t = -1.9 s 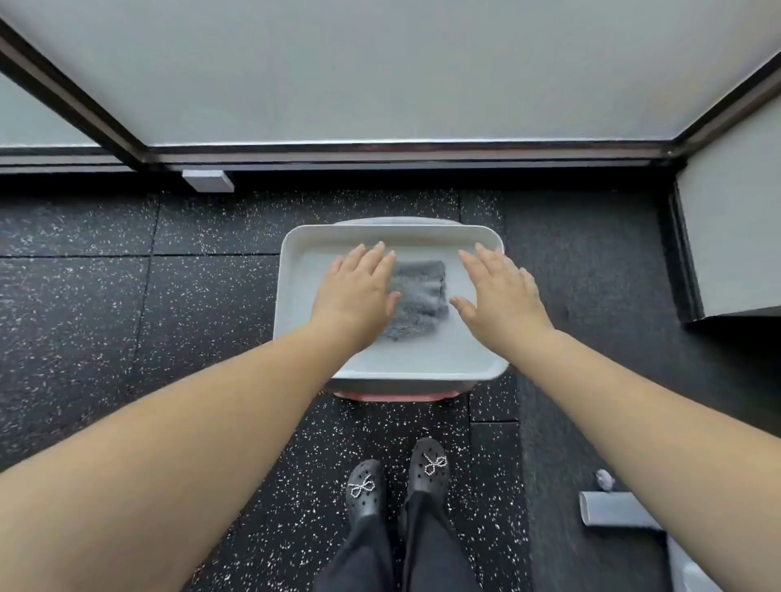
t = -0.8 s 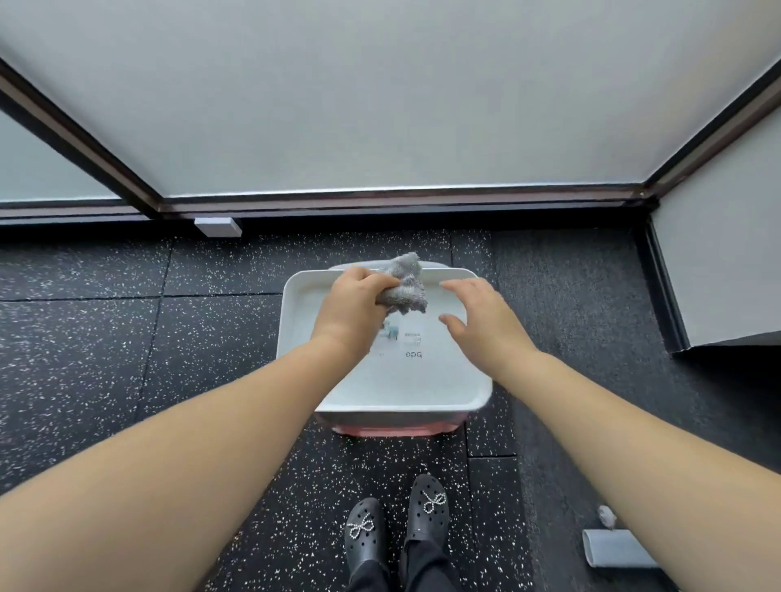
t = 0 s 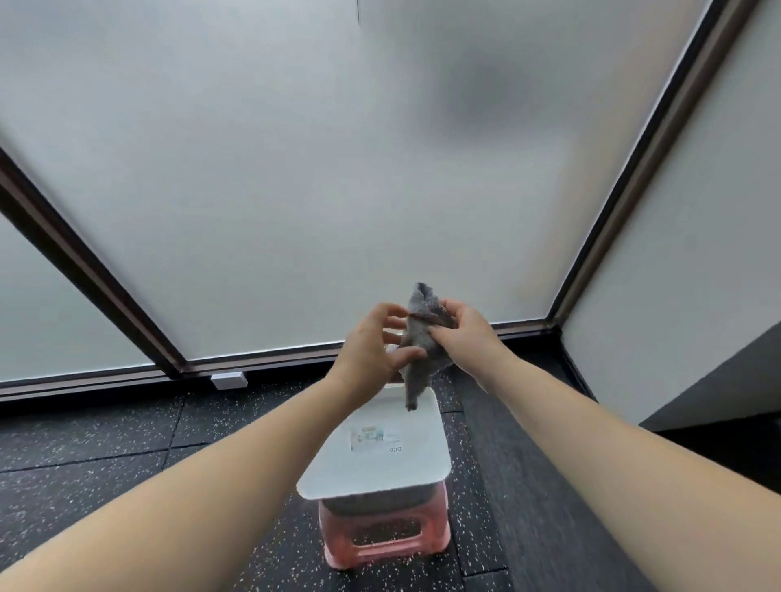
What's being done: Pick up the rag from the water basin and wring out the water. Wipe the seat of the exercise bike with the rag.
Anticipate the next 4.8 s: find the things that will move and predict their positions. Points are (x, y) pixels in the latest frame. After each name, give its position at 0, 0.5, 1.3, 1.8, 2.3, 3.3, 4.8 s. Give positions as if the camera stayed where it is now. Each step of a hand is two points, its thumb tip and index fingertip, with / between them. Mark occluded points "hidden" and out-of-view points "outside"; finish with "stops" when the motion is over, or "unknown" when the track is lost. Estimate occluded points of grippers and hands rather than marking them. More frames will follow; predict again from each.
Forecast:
gray rag: (422, 342) (555, 546) hidden hidden hidden hidden hidden
left hand: (424, 353)/(409, 316) (568, 519)/(553, 478) unknown
right hand: (427, 328)/(421, 310) (590, 502)/(581, 474) unknown

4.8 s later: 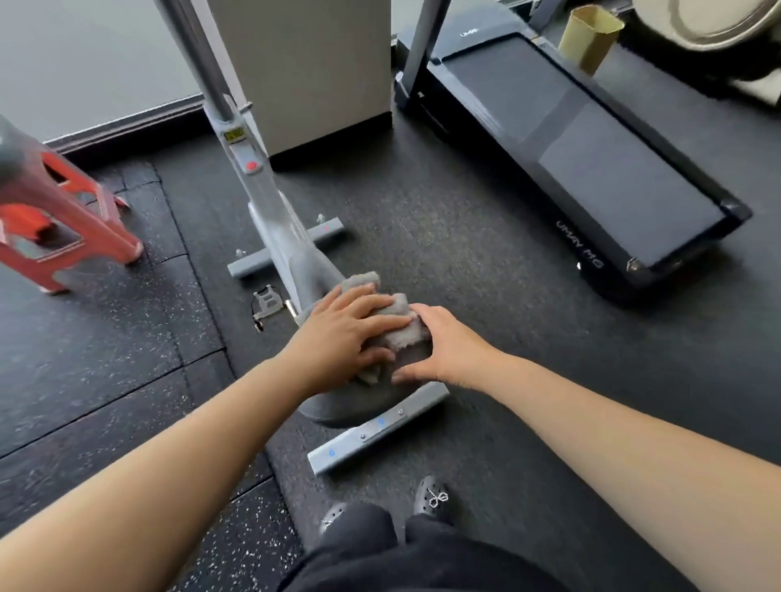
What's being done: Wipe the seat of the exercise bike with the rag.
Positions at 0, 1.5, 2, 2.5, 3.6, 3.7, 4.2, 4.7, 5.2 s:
gray rag: (388, 320) (350, 281) (347, 290) (280, 279) (321, 313) (295, 331) (323, 352) (317, 341) (371, 319)
left hand: (396, 354)/(409, 318) (354, 258)/(350, 263) (349, 290)/(332, 270) (265, 241)/(275, 266) (312, 306)/(301, 298) (285, 298)/(298, 322) (336, 361)/(301, 351) (330, 350)/(314, 332) (374, 318)/(337, 301)
right hand: (390, 377)/(403, 307) (381, 368)/(397, 298) (381, 320)/(389, 294) (380, 319)/(387, 296) (377, 323)/(376, 295) (377, 324)/(375, 293) (379, 351)/(373, 293) (393, 334)/(379, 297) (407, 334)/(388, 300)

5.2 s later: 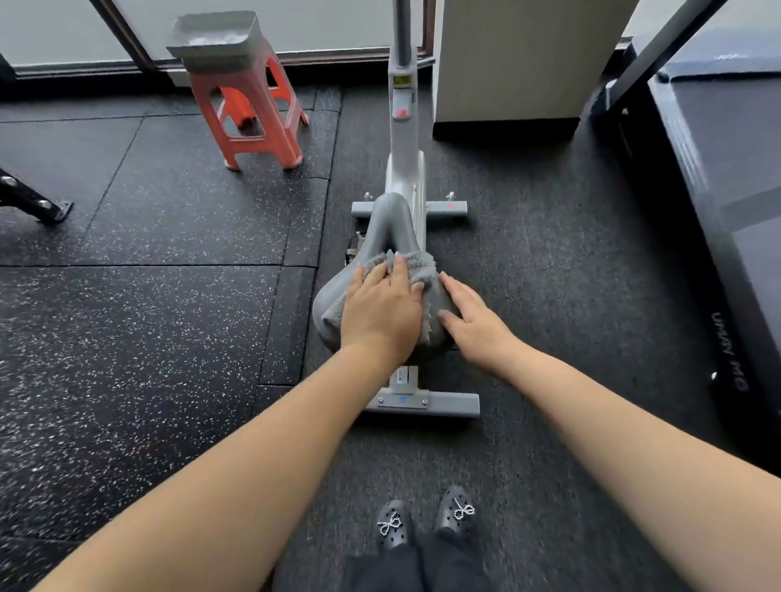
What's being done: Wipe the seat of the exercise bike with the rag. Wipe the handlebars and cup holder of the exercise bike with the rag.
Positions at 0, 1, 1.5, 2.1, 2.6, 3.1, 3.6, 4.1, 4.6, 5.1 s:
gray rag: (415, 281) (419, 206) (336, 302) (516, 232) (735, 189) (724, 105) outside outside outside outside
left hand: (416, 279)/(395, 251) (419, 202)/(415, 196) (332, 282)/(328, 287) (505, 174)/(565, 201) (656, 128)/(702, 155) (705, 76)/(690, 58) outside outside outside outside
right hand: (439, 311)/(442, 274) (417, 325)/(446, 275) (427, 317)/(451, 276) (542, 208)/(554, 192) (773, 156)/(773, 159) (761, 79)/(779, 43) outside outside outside outside

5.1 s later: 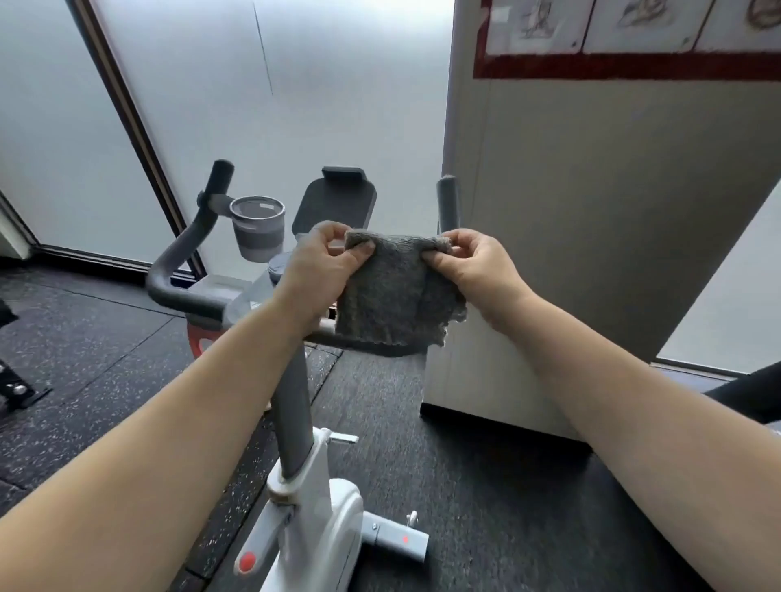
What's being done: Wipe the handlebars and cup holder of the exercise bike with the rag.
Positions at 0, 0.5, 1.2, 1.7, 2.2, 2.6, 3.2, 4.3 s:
gray rag: (395, 290) (450, 223) (461, 228) (449, 193) (460, 228) (453, 221) (454, 239) (418, 330)
left hand: (370, 241)/(361, 238) (461, 176)/(450, 182) (457, 229)/(446, 225) (464, 180)/(439, 184) (453, 200)/(437, 204) (443, 210)/(455, 217) (461, 250)/(424, 224) (404, 352)/(418, 317)
right hand: (422, 254)/(428, 249) (470, 209)/(456, 196) (474, 206)/(459, 195) (476, 202)/(459, 194) (472, 197)/(456, 184) (472, 196)/(457, 181) (471, 218)/(462, 204) (432, 274)/(460, 242)

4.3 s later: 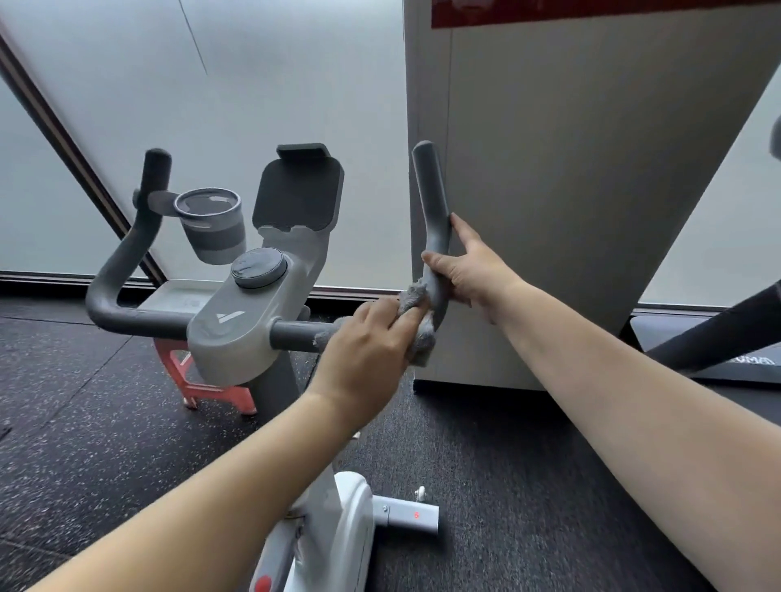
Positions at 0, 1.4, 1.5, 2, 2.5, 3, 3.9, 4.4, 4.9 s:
gray rag: (415, 320) (334, 324) (335, 321) (369, 329) (216, 290) (198, 290) (230, 300) (269, 252) (271, 246)
left hand: (403, 346)/(413, 305) (353, 322)/(343, 321) (344, 304)/(331, 314) (380, 333)/(367, 314) (210, 280)/(187, 269) (200, 287)/(197, 274) (236, 310)/(251, 291) (272, 256)/(289, 240) (274, 262)/(291, 241)
right hand: (421, 255)/(446, 215) (421, 259)/(446, 220) (420, 258)/(445, 219) (432, 252)/(447, 207) (342, 254)/(331, 229) (270, 295)/(247, 226) (276, 289)/(254, 224) (283, 289)/(261, 214) (283, 289)/(261, 211)

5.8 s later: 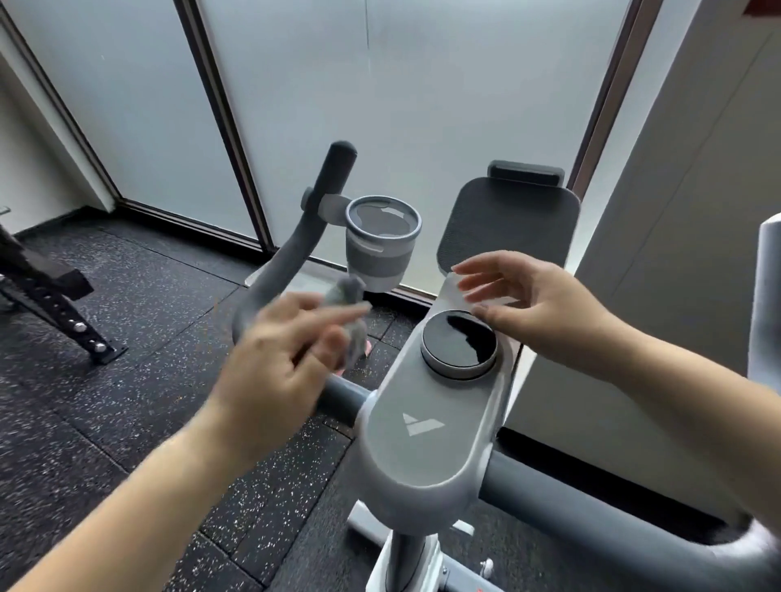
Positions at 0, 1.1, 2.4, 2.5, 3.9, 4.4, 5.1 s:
gray rag: (345, 320) (273, 281) (305, 242) (314, 200) (371, 164) (294, 151) (284, 287)
left hand: (346, 327)/(369, 308) (269, 283)/(289, 280) (295, 215)/(293, 218) (309, 171)/(301, 168) (380, 163)/(359, 171) (281, 79)/(281, 124) (268, 265)/(269, 258)
right hand: (471, 309)/(455, 270) (357, 226)/(372, 171) (365, 244)/(379, 186) (364, 245)/(379, 185) (363, 248)/(375, 190) (363, 246)/(380, 182) (363, 247)/(378, 184)

